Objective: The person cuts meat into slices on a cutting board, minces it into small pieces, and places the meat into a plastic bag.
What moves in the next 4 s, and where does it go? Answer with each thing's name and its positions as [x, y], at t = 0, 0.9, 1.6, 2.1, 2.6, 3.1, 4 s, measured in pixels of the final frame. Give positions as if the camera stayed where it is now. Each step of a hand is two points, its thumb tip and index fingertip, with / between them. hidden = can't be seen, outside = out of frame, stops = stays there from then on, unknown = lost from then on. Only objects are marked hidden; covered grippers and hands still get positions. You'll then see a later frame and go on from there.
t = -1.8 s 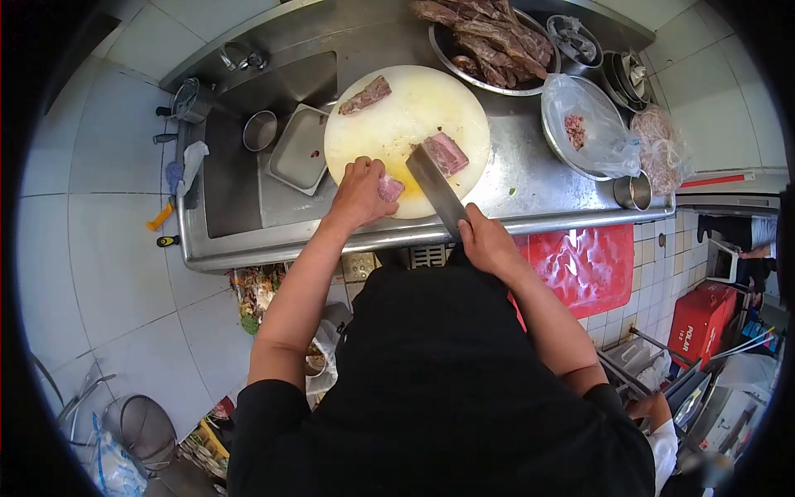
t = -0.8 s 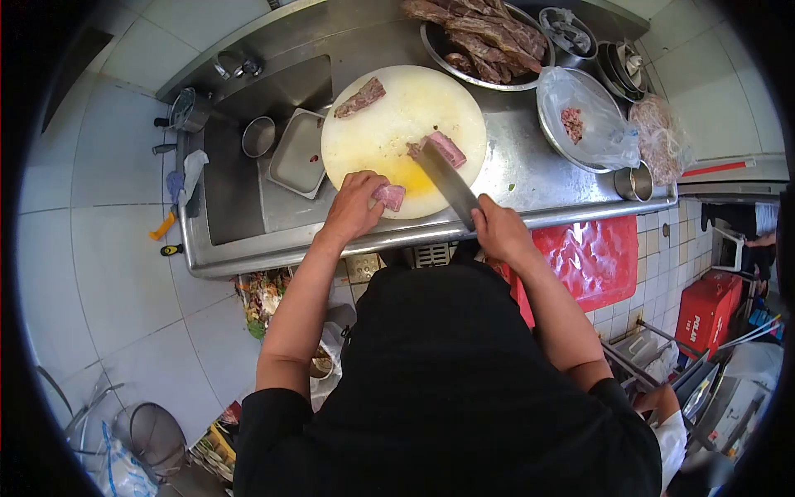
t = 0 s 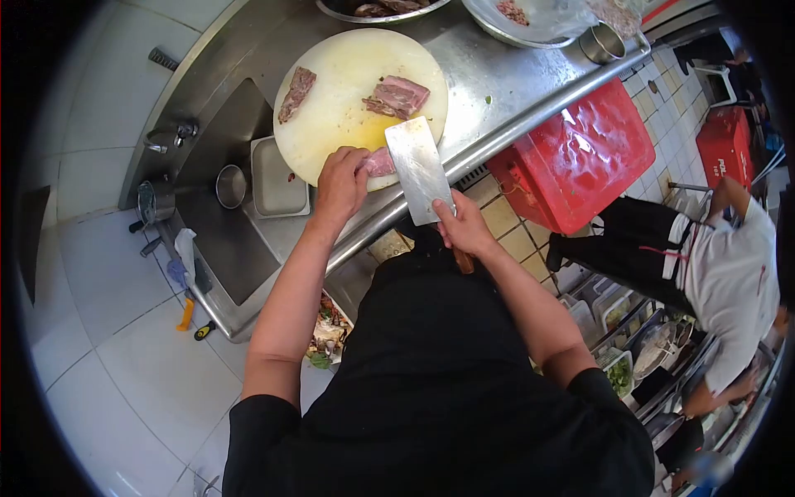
steel cleaver with wooden handle: [419, 170] [416, 165] [416, 175] [417, 181] [413, 178] [403, 166] [413, 180]
right hand: [433, 202]/[429, 201] [427, 197]/[424, 197] [427, 204]/[425, 209] [430, 211]/[428, 214] [425, 208]/[426, 204] [412, 197]/[411, 198] [434, 208]/[432, 205]

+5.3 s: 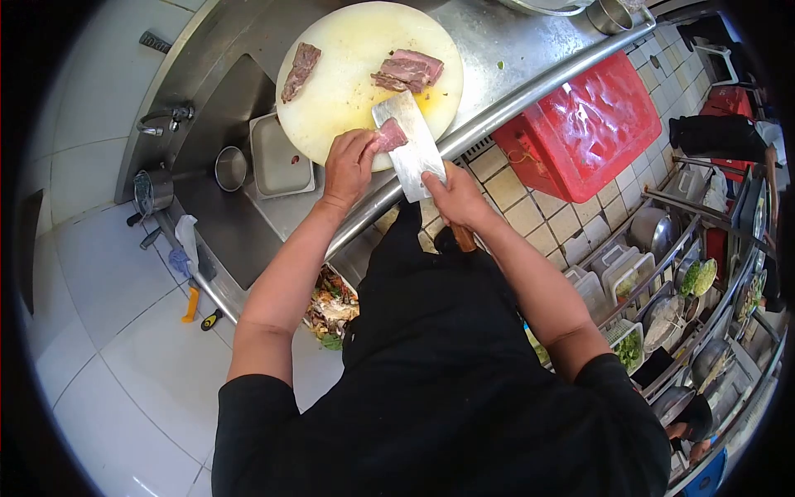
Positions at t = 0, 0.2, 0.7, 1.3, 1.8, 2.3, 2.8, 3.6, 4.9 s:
steel cleaver with wooden handle: [411, 148] [409, 145] [404, 146] [398, 147] [396, 156] [409, 151] [475, 128] [408, 105] [394, 126]
left hand: [376, 146]/[374, 134] [369, 152]/[371, 143] [367, 148]/[365, 141] [361, 149]/[359, 144] [359, 149]/[357, 144] [357, 152]/[355, 146] [380, 150]/[380, 121] [397, 151]/[377, 135] [389, 141]/[378, 126]
right hand: [423, 175]/[424, 180] [422, 174]/[422, 180] [415, 174]/[415, 182] [411, 175]/[411, 181] [412, 184]/[416, 188] [429, 178]/[437, 172] [493, 165]/[495, 159] [463, 123]/[460, 116] [457, 150]/[451, 142]

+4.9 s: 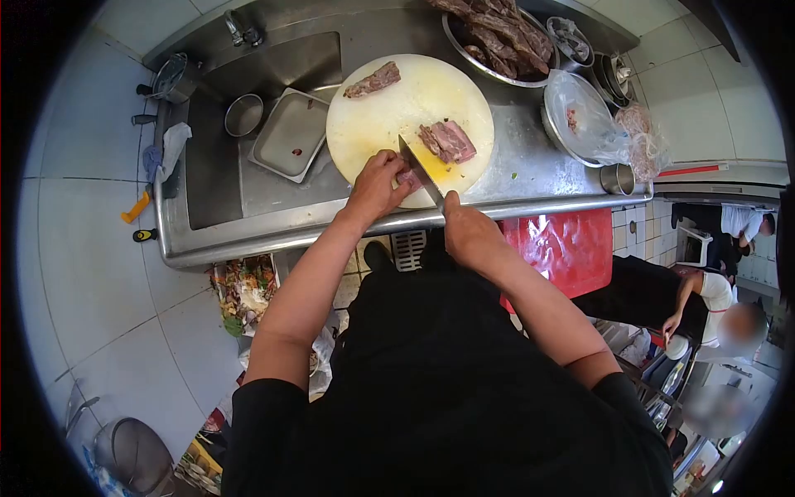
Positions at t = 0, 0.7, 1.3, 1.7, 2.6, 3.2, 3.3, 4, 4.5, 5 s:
steel cleaver with wooden handle: [422, 175] [425, 176] [423, 169] [420, 179] [415, 179] [416, 176] [417, 182] [456, 171] [491, 148] [486, 148]
small pink meat piece: [407, 179] [408, 180] [406, 182] [409, 180] [416, 174] [413, 176] [412, 176] [411, 169] [388, 162] [388, 162]
left hand: [406, 184]/[404, 167] [402, 182]/[401, 166] [401, 181]/[400, 168] [399, 180]/[398, 170] [398, 179]/[395, 172] [395, 182]/[394, 173] [396, 182]/[395, 173] [401, 187]/[396, 166] [430, 138]/[431, 125] [426, 149]/[423, 126]
right hand: [458, 221]/[455, 213] [459, 223]/[459, 213] [451, 210]/[454, 200] [453, 222]/[454, 211] [450, 226]/[448, 212] [446, 223]/[446, 210] [446, 230]/[447, 216] [472, 213]/[481, 205] [507, 184]/[513, 178] [506, 185]/[510, 179]

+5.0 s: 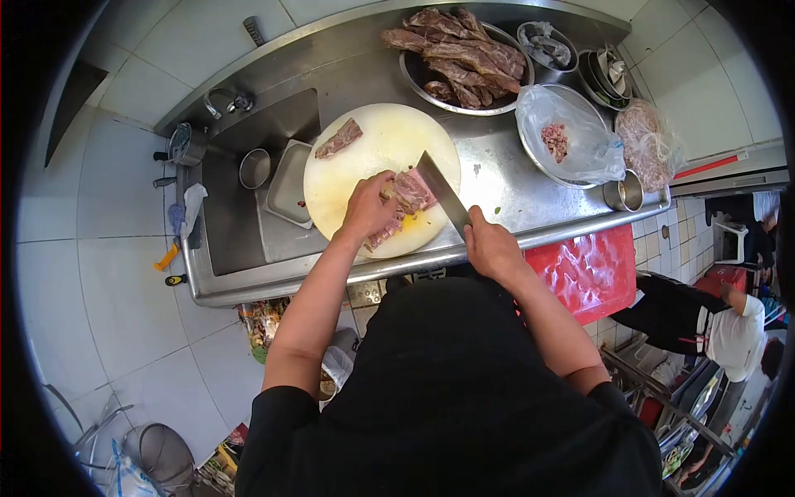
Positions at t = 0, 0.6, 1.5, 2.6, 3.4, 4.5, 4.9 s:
steel cleaver with wooden handle: [445, 194] [454, 204] [442, 190] [428, 186] [414, 180] [424, 195] [420, 191]
marbled brown-pink meat slab: [402, 195] [408, 198] hidden [367, 203] [367, 203] hidden hidden
left hand: [392, 200]/[388, 178] [414, 215]/[404, 180] [408, 206]/[406, 182] [413, 199]/[410, 188] [412, 198]/[409, 186] [403, 194]/[404, 189] [403, 194]/[403, 188]
right hand: [468, 229]/[475, 222] [479, 240]/[484, 233] [468, 228]/[473, 219] [464, 216]/[464, 208] [454, 211]/[452, 203] [466, 227]/[463, 218] [458, 217]/[458, 209]

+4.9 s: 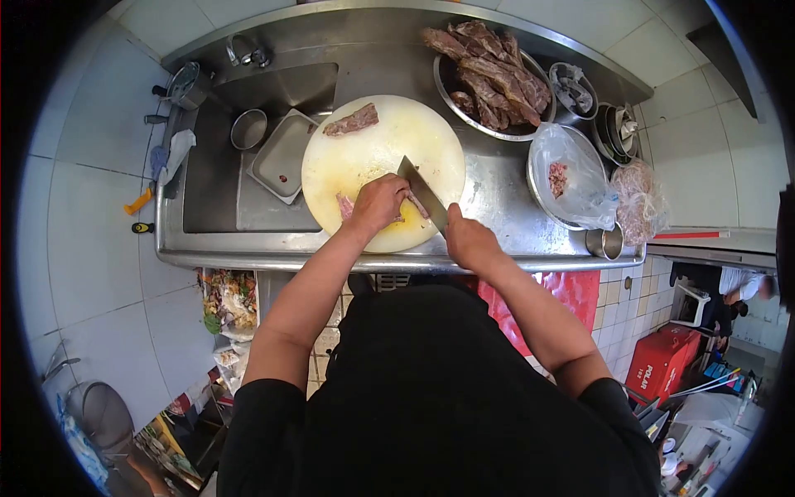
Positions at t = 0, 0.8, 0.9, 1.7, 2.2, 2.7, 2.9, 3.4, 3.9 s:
steel cleaver with wooden handle: [424, 195] [413, 212] [414, 213] [424, 218] [422, 213] [408, 206] [406, 202] [408, 210] [395, 189]
marbled brown-pink meat slab: hidden [384, 203] [385, 204] [396, 208] stops
left hand: [405, 193]/[406, 187] [382, 218]/[372, 191] [379, 219]/[369, 191] [380, 210]/[383, 189] [383, 203]/[386, 189] stops
right hand: [456, 229]/[456, 221] [442, 254]/[442, 245] [444, 258]/[444, 247] [444, 259]/[451, 252] [454, 260]/[453, 251] [441, 250]/[439, 240] [434, 242]/[433, 233] [442, 251]/[441, 239] [427, 229]/[426, 217]

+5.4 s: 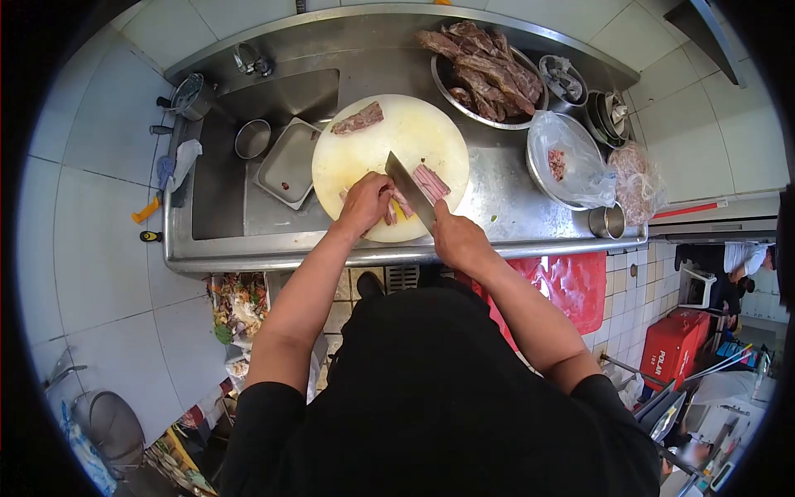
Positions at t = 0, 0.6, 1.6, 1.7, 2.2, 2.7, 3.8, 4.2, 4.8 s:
steel cleaver with wooden handle: [411, 191] [407, 196] [471, 208] [480, 210] [482, 215] [488, 211] [426, 186] [431, 186] [432, 195]
small pink meat piece: hidden hidden [366, 202] [369, 201] [387, 209] [408, 207] [393, 198] [395, 198] [387, 210]
pink meat slab: [431, 183] [431, 183] [431, 183] [431, 183] [431, 183] [435, 192] [402, 189] [403, 190] [396, 192]
marbled brown-pink meat slab: [402, 203] [405, 200] [401, 193] [401, 193] [406, 193] [421, 200] [397, 193] [399, 193] [391, 201]
left hand: [389, 193]/[389, 186] [387, 192]/[388, 185] [363, 215]/[376, 182] [360, 211]/[369, 188] [373, 209]/[384, 204] [396, 211]/[443, 186] [406, 219]/[386, 168] [407, 208]/[387, 171] [378, 200]/[380, 184]
right hand: [442, 226]/[443, 217] [436, 231]/[437, 220] [484, 242]/[494, 238] [492, 245]/[501, 242] [492, 251]/[502, 246] [495, 246]/[503, 243] [455, 228]/[450, 216] [453, 226]/[455, 217] [453, 238]/[454, 226]

